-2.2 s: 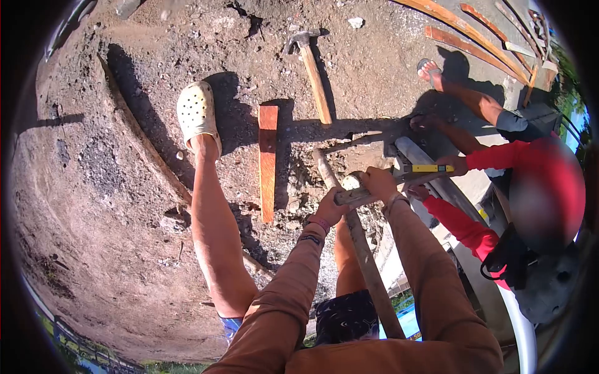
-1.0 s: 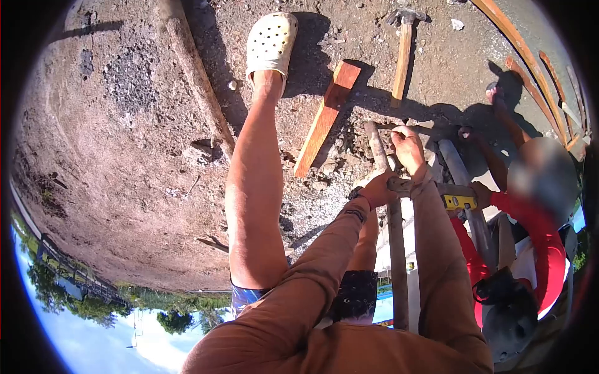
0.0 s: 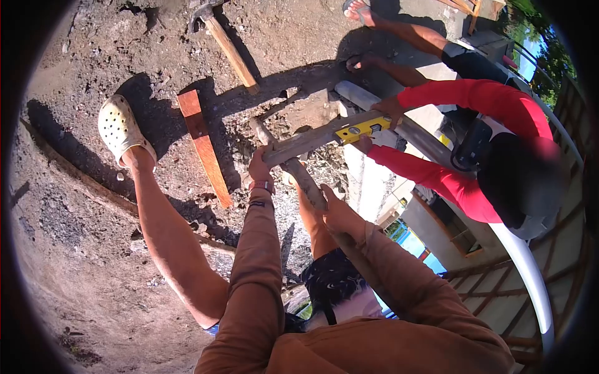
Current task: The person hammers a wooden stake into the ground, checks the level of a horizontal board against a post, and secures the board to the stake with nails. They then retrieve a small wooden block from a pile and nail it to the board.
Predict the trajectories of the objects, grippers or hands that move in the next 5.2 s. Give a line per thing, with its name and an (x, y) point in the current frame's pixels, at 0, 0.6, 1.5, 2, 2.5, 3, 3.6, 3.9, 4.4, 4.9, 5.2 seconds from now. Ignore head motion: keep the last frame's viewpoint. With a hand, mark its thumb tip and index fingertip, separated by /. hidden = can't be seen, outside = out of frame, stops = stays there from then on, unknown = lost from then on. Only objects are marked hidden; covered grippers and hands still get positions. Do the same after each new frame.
right hand: (317, 210)/(324, 193) (315, 207)/(313, 197) (315, 210)/(313, 199) (312, 210)/(312, 198) (312, 209)/(311, 197) (312, 208)/(311, 199) (312, 211)/(310, 203) (312, 210)/(311, 202) (311, 209)/(311, 194) (312, 210)/(311, 205) (312, 209)/(310, 205)

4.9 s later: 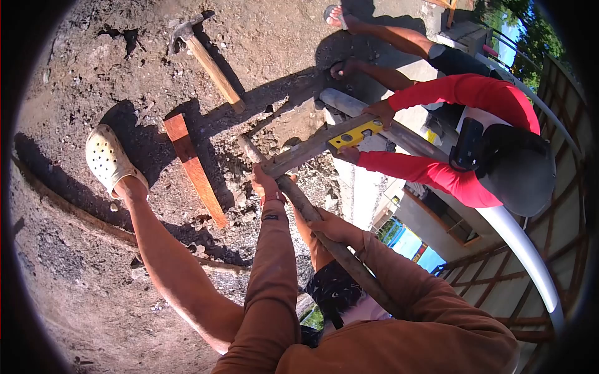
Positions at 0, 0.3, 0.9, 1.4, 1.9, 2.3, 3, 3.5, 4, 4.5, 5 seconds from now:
left hand: (255, 165)/(264, 163) (255, 163)/(264, 163) (262, 166)/(272, 164) (258, 165)/(271, 164) (261, 165)/(269, 165) (261, 164)/(272, 165) (261, 166)/(274, 167) (261, 166)/(272, 168) (260, 166)/(270, 168) (262, 166)/(270, 171) (262, 169)/(272, 176)
right hand: (310, 225)/(308, 219) (309, 224)/(307, 220) (309, 224)/(306, 212) (310, 224)/(308, 216) (310, 225)/(305, 214) (309, 225)/(307, 208) (308, 224)/(307, 213) (309, 224)/(306, 214) (309, 224)/(305, 216) (306, 212)/(305, 212) (284, 185)/(280, 189)

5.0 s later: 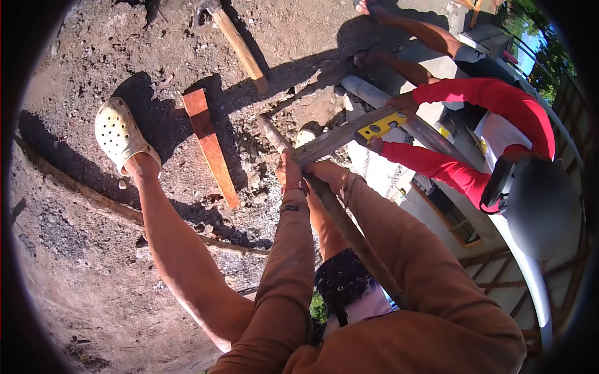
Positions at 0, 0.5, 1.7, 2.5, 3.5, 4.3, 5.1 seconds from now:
claw hammer with wooden handle: (235, 39) (235, 39) (235, 39) (254, 41) (350, 165) (394, 115) (353, 170)
right hand: (305, 169)/(301, 173) (312, 165)/(305, 168) (327, 161)/(329, 160) (237, 41)/(253, 25) (346, 168)/(342, 143) (398, 142)/(400, 109) (349, 169)/(349, 147)

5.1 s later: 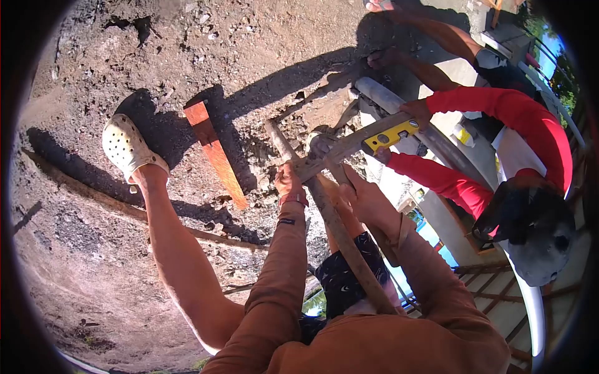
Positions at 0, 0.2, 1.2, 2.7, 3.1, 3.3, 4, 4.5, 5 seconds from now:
claw hammer with wooden handle: (348, 190) (413, 123) (429, 128) (353, 175) (354, 185) (363, 186) (292, 243) (299, 306) (336, 285)
long weathered wooden board: (352, 143) (350, 145) (351, 143) (362, 135) (363, 132) (361, 134) (364, 125) stops
left hand: (287, 162)/(290, 163) (285, 162)/(292, 163) (284, 163)/(293, 166) (294, 160)/(296, 162) (295, 159)/(294, 158) (285, 158)/(291, 159) (57, 242)/(62, 213) (166, 310)/(164, 296) (140, 335)/(140, 316)
right hand: (345, 188)/(347, 163) (397, 158)/(400, 119) (395, 174)/(405, 136) (350, 174)/(358, 144) (345, 183)/(352, 161) (353, 192)/(359, 170) (278, 276)/(288, 259) (305, 335)/(300, 320) (333, 321)/(340, 297)

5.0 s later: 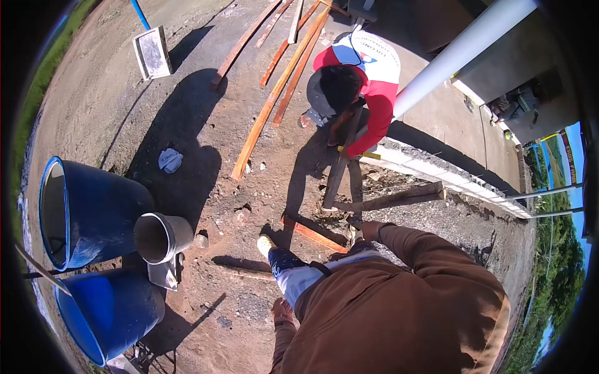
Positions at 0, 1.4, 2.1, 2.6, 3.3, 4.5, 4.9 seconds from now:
claw hammer with wooden handle: (359, 225) (289, 207) (253, 178) (225, 181) (263, 189) stops
left hand: (277, 297)/(281, 296) (140, 208)/(142, 211) (144, 123)/(145, 127) (155, 100)/(154, 104) (173, 89)/(173, 92) (172, 76)/(172, 79) (174, 69)/(175, 72)
right hand: (363, 239)/(354, 225) (292, 217)/(288, 211) (237, 176)/(249, 171) (219, 177)/(220, 186) (239, 200)/(242, 204) (262, 84)/(260, 85) (240, 22)/(240, 24)

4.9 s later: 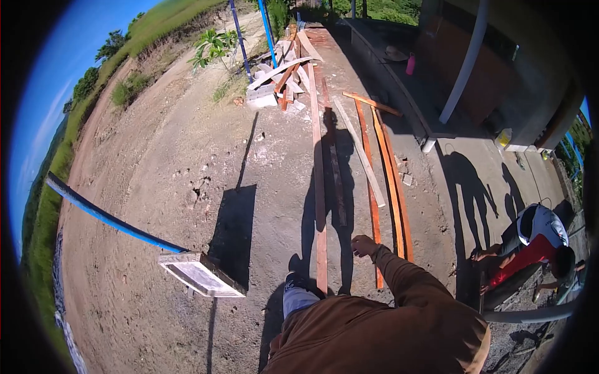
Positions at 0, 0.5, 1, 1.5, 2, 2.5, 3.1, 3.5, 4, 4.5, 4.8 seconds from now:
small reddish wooden block: hidden hidden hidden (279, 70) (285, 90) (282, 87) (277, 90) (279, 108) (317, 131) (351, 190) (374, 226)
left hand: (279, 331)/(282, 333) (231, 237)/(233, 239) (247, 161)/(247, 165) (258, 126)/(259, 128) (280, 118)/(279, 118) (275, 110)/(275, 111) (278, 96)/(277, 99) (279, 105)/(286, 107) (313, 135)/(320, 136) (356, 179)/(356, 176) (387, 211)/(386, 209)
right hand: (352, 246)/(351, 247) (363, 240)/(362, 241) (335, 205)/(333, 207) (286, 108)/(287, 111) (273, 114)/(270, 118) (251, 106)/(248, 110) (269, 128)/(269, 131) (259, 154)/(260, 158) (233, 182)/(232, 179) (237, 228)/(239, 225) (270, 319)/(271, 318)

